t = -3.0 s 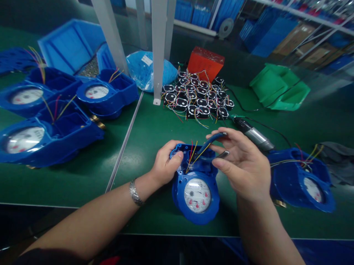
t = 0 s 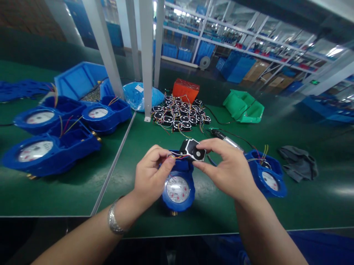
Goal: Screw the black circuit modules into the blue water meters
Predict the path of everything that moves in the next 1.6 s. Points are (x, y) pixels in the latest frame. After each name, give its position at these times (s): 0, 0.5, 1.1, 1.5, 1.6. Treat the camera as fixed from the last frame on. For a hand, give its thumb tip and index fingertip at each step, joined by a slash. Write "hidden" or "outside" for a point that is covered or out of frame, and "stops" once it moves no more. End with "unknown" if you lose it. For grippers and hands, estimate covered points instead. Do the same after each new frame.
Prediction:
black circuit module with wires: (193, 150) (182, 158) (178, 159) stops
left hand: (174, 158)/(174, 161) (162, 169)/(156, 165) (160, 169)/(157, 166) (162, 169)/(161, 167) (162, 169)/(162, 168)
right hand: (194, 162)/(197, 149) (190, 166)/(184, 156) (186, 165)/(179, 156) (185, 168)/(178, 159) (184, 169)/(177, 160)

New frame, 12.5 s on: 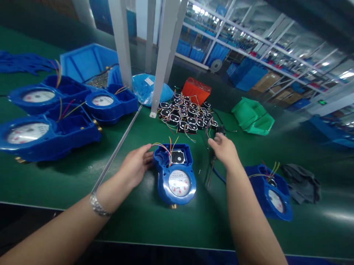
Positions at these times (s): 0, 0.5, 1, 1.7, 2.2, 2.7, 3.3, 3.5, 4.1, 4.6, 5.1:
blue water meter: (176, 175) (183, 160) (185, 158) (186, 163) (186, 165) (185, 165) (188, 164) (191, 160) (193, 160) (195, 163) (188, 165)
black circuit module with wires: (178, 158) (187, 146) hidden hidden hidden hidden hidden hidden hidden hidden hidden
left hand: (153, 145)/(154, 148) (176, 143)/(180, 144) (184, 167)/(169, 153) (181, 165)/(165, 156) (171, 161)/(163, 156) (170, 161)/(161, 157) (169, 162)/(159, 158) (167, 160)/(156, 155) (173, 173)/(165, 171) (173, 172)/(163, 169) (172, 167)/(161, 163)
right hand: (209, 140)/(216, 134) (193, 164)/(201, 147) (189, 163)/(189, 148) (192, 170)/(188, 151) (192, 172)/(187, 151) (190, 173)/(186, 154) (196, 170)/(190, 153) (200, 167)/(194, 152) unknown

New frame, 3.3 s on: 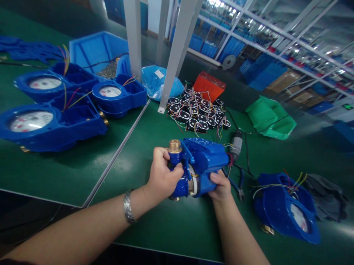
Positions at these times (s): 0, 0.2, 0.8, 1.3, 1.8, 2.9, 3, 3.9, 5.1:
blue water meter: (199, 167) (203, 164) (207, 165) (207, 167) (198, 169) (192, 169) (192, 169) (193, 168) (178, 166)
left hand: (178, 163)/(167, 158) (175, 161)/(164, 155) (183, 177)/(175, 175) (182, 175)/(173, 173) (181, 169)/(170, 165) (181, 159)/(168, 155) (181, 158)/(168, 154) (182, 158)/(167, 153) (177, 151)/(167, 143)

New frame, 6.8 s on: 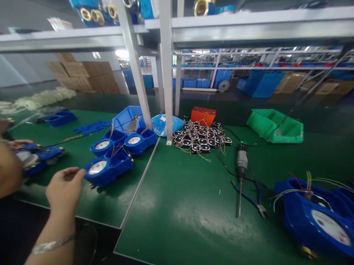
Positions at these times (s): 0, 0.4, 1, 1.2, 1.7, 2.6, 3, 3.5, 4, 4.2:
blue water meter: (109, 166) (133, 180) (165, 200) (177, 207) (186, 210) (186, 208) (185, 208) (183, 206) stops
blue-handled cutting pliers: (254, 199) (254, 199) (254, 199) (248, 217) (252, 237) (269, 224) (255, 214) (188, 175) stops

